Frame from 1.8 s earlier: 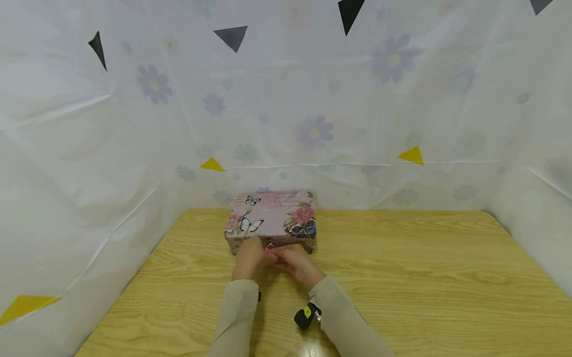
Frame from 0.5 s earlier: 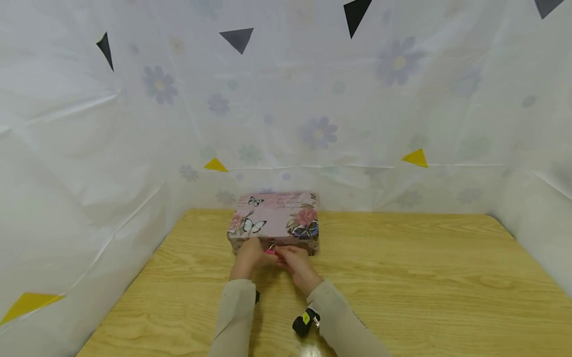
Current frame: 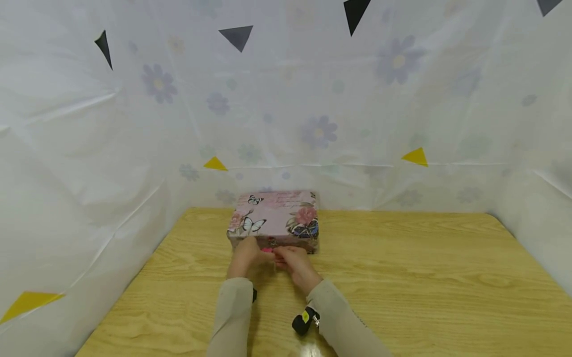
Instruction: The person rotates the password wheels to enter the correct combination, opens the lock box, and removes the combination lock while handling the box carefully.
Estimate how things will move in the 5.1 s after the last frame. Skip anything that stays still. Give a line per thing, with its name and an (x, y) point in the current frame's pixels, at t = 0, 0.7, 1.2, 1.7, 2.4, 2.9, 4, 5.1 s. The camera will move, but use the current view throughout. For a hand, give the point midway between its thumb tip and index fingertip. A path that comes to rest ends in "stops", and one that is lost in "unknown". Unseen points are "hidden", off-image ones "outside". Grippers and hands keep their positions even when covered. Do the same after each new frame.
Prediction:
small pink combination padlock: (268, 250) (270, 251) (271, 252) (271, 252) (274, 253) (276, 252) (277, 247) (304, 238)
left hand: (269, 256) (271, 257) (269, 259) (270, 261) (273, 261) (274, 260) (276, 256) (303, 235)
right hand: (277, 251) (279, 251) (281, 249) (281, 249) (283, 249) (283, 247) (283, 246) (311, 232)

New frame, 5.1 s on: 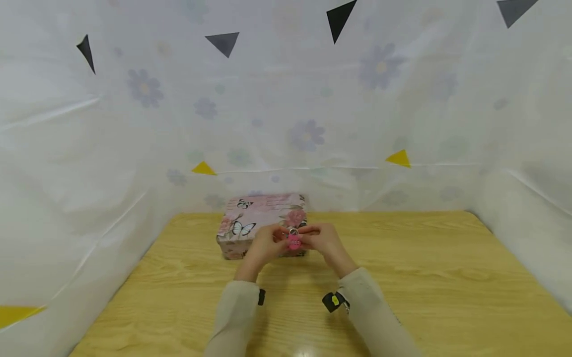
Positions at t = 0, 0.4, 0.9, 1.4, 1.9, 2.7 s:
small pink combination padlock: (294, 240) (315, 237) (328, 252) (331, 261) stops
left hand: (293, 238) (314, 234) (327, 250) (331, 259) (331, 263) (333, 264)
right hand: (300, 234) (323, 232) (336, 248) (339, 257) stops

